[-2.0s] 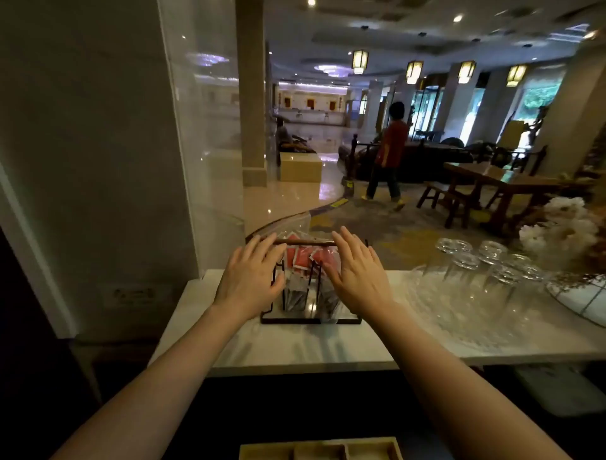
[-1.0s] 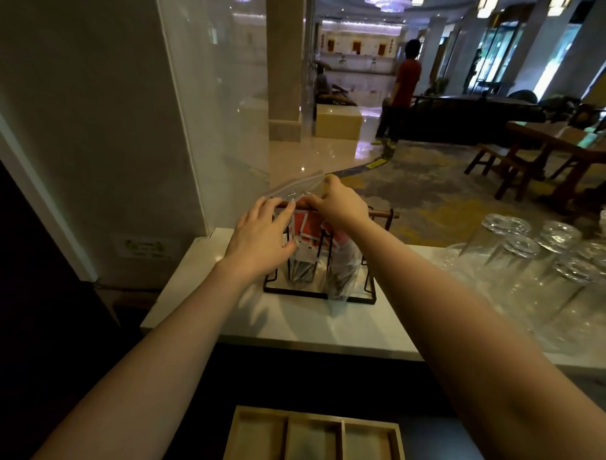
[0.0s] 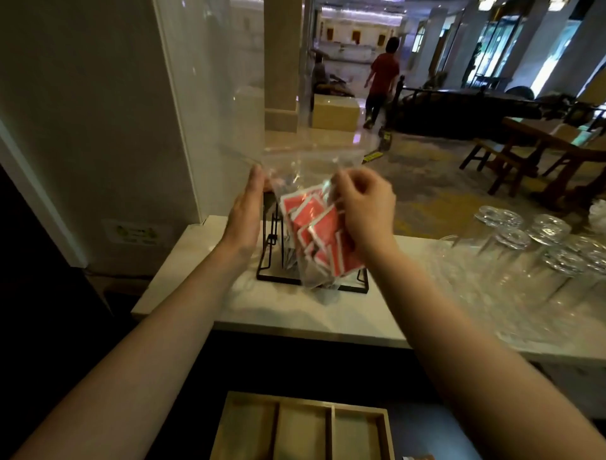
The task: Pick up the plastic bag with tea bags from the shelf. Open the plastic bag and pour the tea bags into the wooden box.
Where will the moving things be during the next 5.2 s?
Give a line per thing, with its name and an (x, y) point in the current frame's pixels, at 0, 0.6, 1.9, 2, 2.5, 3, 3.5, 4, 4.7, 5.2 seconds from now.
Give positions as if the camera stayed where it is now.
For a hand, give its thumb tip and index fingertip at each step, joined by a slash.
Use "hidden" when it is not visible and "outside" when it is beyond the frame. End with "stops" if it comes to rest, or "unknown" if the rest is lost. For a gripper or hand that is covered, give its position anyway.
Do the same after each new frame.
clear plastic bag for red tea bags: (317, 220) (274, 253) (253, 323) (242, 332) (213, 305) (204, 264) (234, 291) (178, 380) outside hidden
clear plastic bag for brown tea bags: (328, 290) (332, 256) (311, 316) (302, 329) (267, 288) (282, 285) (287, 287) (279, 389) outside outside
clear plastic bag for white tea bags: (293, 243) (293, 243) (293, 243) (293, 243) (293, 243) (299, 235) (364, 284) (346, 438) outside outside
bunch of white and green tea bags: (296, 258) (296, 258) hidden hidden hidden hidden (356, 296) (347, 409) outside outside
bunch of brown and white tea bags: (333, 267) (331, 268) (311, 317) (302, 326) (263, 292) (283, 282) (287, 283) (281, 378) outside outside
bunch of red tea bags: (320, 232) hidden (253, 327) (241, 335) (222, 290) (209, 260) (244, 292) hidden hidden hidden
left hand: (262, 168)/(289, 173) (290, 205)/(290, 212) (272, 223)/(275, 234) (275, 231)/(284, 236) (277, 230)/(270, 239) (270, 224)/(292, 184) (279, 225)/(290, 184) (274, 298)/(268, 291) outside outside
right hand: (336, 172)/(331, 184) (333, 230)/(339, 215) (319, 249)/(312, 246) (305, 259)/(298, 257) (303, 239)/(304, 223) (306, 257)/(298, 256) (390, 242)/(383, 245) (366, 355)/(355, 352) outside outside

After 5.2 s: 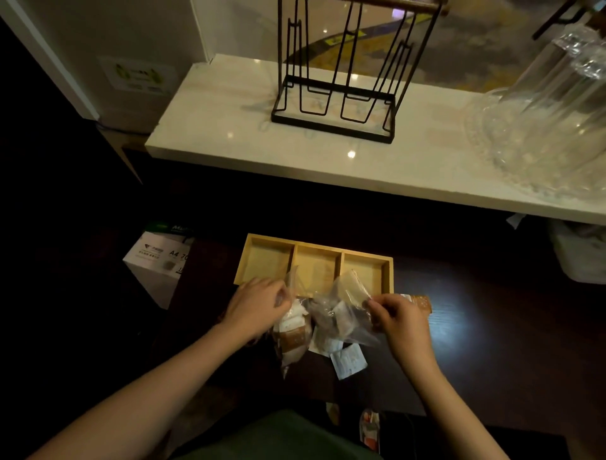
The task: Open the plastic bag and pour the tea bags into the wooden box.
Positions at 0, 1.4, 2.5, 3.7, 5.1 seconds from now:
clear plastic bag for brown tea bags: (294, 330) (299, 342) (299, 342) (299, 342) (294, 331)
clear plastic bag for white tea bags: (343, 311) (332, 313) (346, 257) (344, 247) (458, 273)
bunch of white and green tea bags: (336, 318) (333, 328) (331, 266) (345, 249) (378, 278)
left hand: (290, 293)/(287, 293) (316, 277)/(318, 294) (298, 257)/(318, 273) (311, 214)/(299, 236) (296, 284)/(284, 272)
right hand: (366, 303)/(361, 308) (336, 287)/(328, 282) (377, 223)/(386, 220) (381, 251)/(382, 251) (498, 285)/(499, 281)

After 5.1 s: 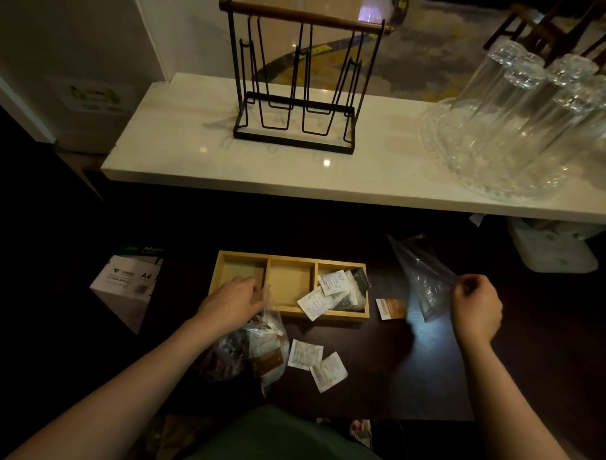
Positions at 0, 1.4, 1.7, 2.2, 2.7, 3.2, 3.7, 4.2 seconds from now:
clear plastic bag for brown tea bags: (267, 347) (276, 342) (276, 344) (281, 344) (283, 341) (280, 347) (286, 334) (267, 323)
clear plastic bag for white tea bags: (424, 275) (417, 285) stops
bunch of brown and white tea bags: (267, 353) (272, 349) (271, 348) hidden hidden hidden (283, 338) hidden
left hand: (269, 298)/(257, 287) (272, 302)/(268, 314) (278, 297)/(273, 304) (281, 302)/(277, 314) (280, 306)/(284, 313) (274, 299)/(275, 311) (266, 302)/(260, 310) (264, 295)/(263, 303)
right hand: (463, 284)/(464, 279) (276, 320)/(282, 321) (282, 323)/(282, 320) (272, 322)/(271, 316) (282, 313)/(278, 312) (276, 311)/(272, 307) (326, 298)/(316, 294) (261, 321)/(261, 279)

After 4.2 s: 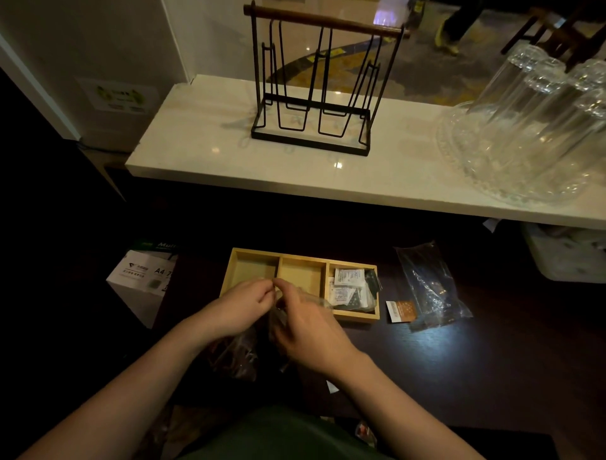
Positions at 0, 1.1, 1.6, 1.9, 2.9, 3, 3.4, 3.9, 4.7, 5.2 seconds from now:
clear plastic bag for red tea bags: (234, 357) (234, 357) (234, 357) (234, 357) (234, 357) (234, 357) (249, 367) (254, 353) (279, 300) (270, 317)
clear plastic bag for brown tea bags: (280, 318) (254, 259) (261, 257) (267, 259) (329, 246) (370, 242) (423, 279) (420, 285) stops
bunch of brown and white tea bags: hidden (240, 259) (272, 269) (291, 283) (306, 270) stops
bunch of red tea bags: (230, 357) (230, 357) (230, 357) (230, 357) (230, 357) (230, 357) (245, 342) (263, 326) (276, 298) hidden
left hand: (277, 291)/(275, 299) (209, 244)/(210, 261) (218, 229)/(213, 249) (239, 228)/(228, 246) (267, 234)/(267, 238) (277, 274)/(274, 271) (253, 346)/(258, 321) (268, 317)/(251, 329) (282, 295)/(277, 297) (273, 288)/(277, 294)
right hand: (274, 316)/(274, 275) (311, 258)/(305, 246) (315, 258)/(307, 254) (319, 259)/(309, 255) (380, 253)/(383, 255) (412, 258)/(416, 261) (435, 295)/(439, 300) (355, 287)/(352, 287) (286, 277)/(291, 293) (257, 303)/(260, 278)

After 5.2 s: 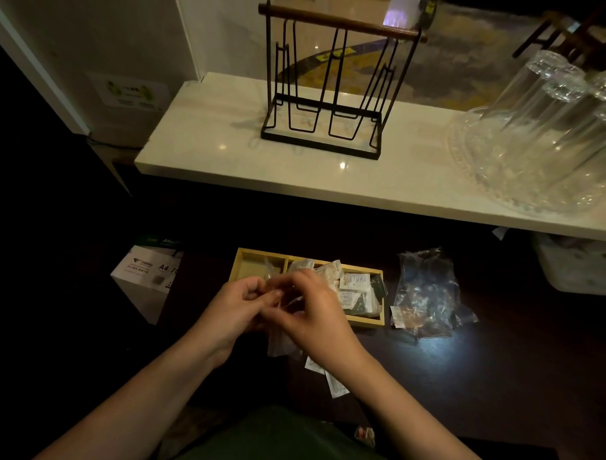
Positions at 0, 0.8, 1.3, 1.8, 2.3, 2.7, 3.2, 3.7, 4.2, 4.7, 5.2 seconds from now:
clear plastic bag for red tea bags: (281, 327) (287, 296) (291, 289) (299, 290) (271, 293) (258, 305) (246, 264) (204, 253) (215, 254) (229, 243) (237, 238)
bunch of red tea bags: hidden hidden (292, 299) (289, 296) (263, 310) (260, 315) (247, 272) (207, 255) (248, 274) (261, 282) (257, 285)
left hand: (280, 293)/(284, 298) (290, 280)/(282, 294) (290, 273)/(289, 287) (269, 283)/(262, 296) (266, 263)/(266, 280) (242, 265)/(248, 275) (217, 263)/(242, 273) (164, 210)/(157, 237) (187, 200)/(167, 231) (213, 180)/(190, 209) (203, 187)/(191, 216)
right hand: (264, 308)/(267, 281) (289, 289)/(298, 282) (293, 283)/(297, 271) (343, 261)/(333, 253) (251, 303)/(253, 261) (246, 272)/(243, 251) (248, 218)/(244, 210) (264, 243)/(263, 240) (265, 253)/(263, 251) (274, 250)/(272, 248) (303, 247)/(300, 246)

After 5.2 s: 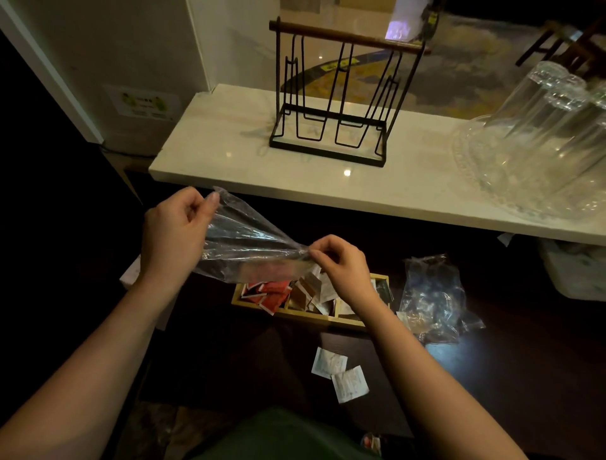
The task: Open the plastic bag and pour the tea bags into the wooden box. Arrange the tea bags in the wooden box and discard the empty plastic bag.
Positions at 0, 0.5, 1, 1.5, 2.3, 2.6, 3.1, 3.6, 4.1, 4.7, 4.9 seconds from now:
clear plastic bag for red tea bags: (248, 243) (416, 275) (427, 280) (427, 292) stops
bunch of brown and white tea bags: (312, 292) (312, 292) (312, 292) (311, 265) (319, 278) (322, 283) (323, 284) (321, 269) (326, 277) stops
bunch of red tea bags: (266, 289) (278, 285) (284, 280) (278, 276) (262, 281) stops
white tea sachet: (329, 363) (329, 363) (329, 363) (329, 363) (329, 363) (329, 363) (329, 363) (329, 363) (338, 370) (341, 324) (335, 302)
white tea sachet: (349, 384) (349, 384) (349, 384) (349, 384) (349, 384) (349, 384) (349, 384) (349, 384) (345, 385) (348, 330) (339, 308)
left hand: (216, 193)/(205, 221) (278, 278)/(276, 259) (291, 296)/(296, 266) (284, 295)/(282, 276) (310, 302)/(310, 260) (309, 305)/(315, 271) (315, 305)/(317, 267) (329, 317)/(330, 296) (331, 378)/(335, 346) (332, 329)/(341, 321) (320, 307)/(330, 297)
right hand: (311, 252)/(307, 251) (459, 280)/(456, 271) (409, 288)/(422, 277) (290, 285)/(305, 256) (316, 274)/(325, 259) (348, 264)/(352, 257) (328, 272)/(332, 272) (339, 293)/(338, 293) (343, 383)/(354, 359) (398, 353)/(388, 341) (408, 360)/(404, 335)

